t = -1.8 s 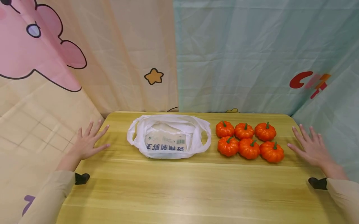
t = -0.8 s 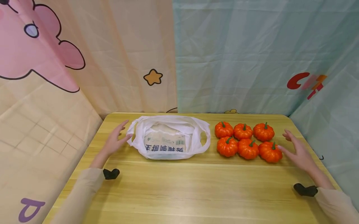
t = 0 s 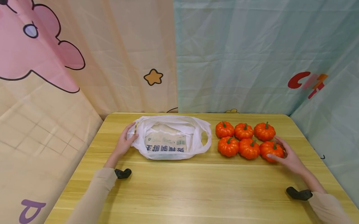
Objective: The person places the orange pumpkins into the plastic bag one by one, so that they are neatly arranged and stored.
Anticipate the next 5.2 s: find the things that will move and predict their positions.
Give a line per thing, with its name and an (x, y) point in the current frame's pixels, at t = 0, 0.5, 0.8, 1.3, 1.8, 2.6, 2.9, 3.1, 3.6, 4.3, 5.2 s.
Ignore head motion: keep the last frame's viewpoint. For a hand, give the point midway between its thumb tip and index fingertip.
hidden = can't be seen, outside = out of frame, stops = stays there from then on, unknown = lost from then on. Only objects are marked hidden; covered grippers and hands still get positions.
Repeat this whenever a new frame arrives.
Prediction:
small orange pumpkin: (271, 152) (271, 151) (272, 151) (275, 149) (272, 140) (242, 128) (226, 127) (213, 129) (190, 130) (167, 128) (154, 128)
right hand: (274, 146) (272, 148) (272, 148) (276, 146) (272, 138) (241, 126) (224, 125) (212, 127) (188, 129) (163, 126) (151, 127)

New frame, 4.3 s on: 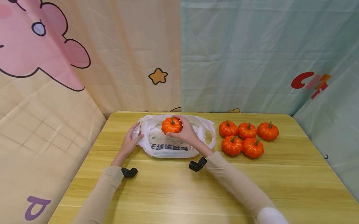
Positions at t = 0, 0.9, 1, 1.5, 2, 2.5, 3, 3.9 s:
small orange pumpkin: (172, 126) (158, 126) (158, 126) (157, 125) (158, 125) (158, 126) stops
right hand: (168, 125) (155, 125) (155, 125) (154, 124) (155, 124) (156, 125) (157, 127) (167, 123)

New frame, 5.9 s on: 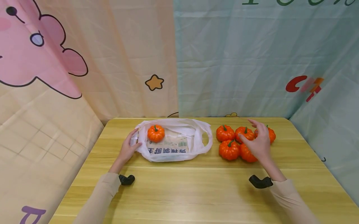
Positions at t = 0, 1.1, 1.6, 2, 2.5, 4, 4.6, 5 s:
small orange pumpkin: (269, 134) (269, 134) (265, 134) (265, 135) (265, 136) (253, 124) (224, 124) (205, 125)
right hand: (244, 128) (270, 131) (267, 132) (267, 132) (268, 133) (255, 122) (225, 122) (205, 124)

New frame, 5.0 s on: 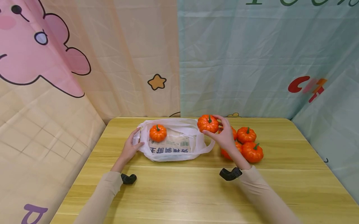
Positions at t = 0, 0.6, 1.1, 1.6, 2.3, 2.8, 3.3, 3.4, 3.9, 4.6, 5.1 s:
small orange pumpkin: (208, 124) (185, 128) (177, 129) (175, 131) (174, 131) (175, 131) (174, 133) (174, 134) stops
right hand: (207, 123) (183, 127) (175, 128) (173, 129) (171, 130) (172, 131) (172, 133) stops

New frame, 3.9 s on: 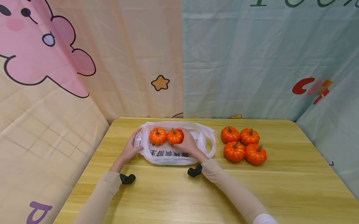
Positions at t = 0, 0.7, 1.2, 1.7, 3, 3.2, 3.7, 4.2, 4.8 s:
right hand: (174, 137) (173, 136) (173, 135) (180, 132) (230, 129) (239, 132) (258, 139) (261, 147) (259, 153)

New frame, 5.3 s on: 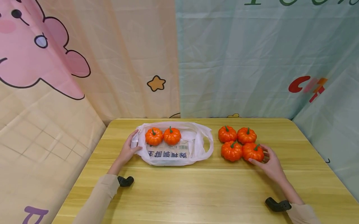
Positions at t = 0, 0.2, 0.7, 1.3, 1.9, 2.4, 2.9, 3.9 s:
small orange pumpkin: (253, 152) (254, 153) (256, 152) (253, 142) (228, 136) (204, 137) (188, 136) (188, 136)
right hand: (256, 152) (256, 152) (259, 151) (258, 141) (232, 136) (206, 136) (188, 135) (188, 134)

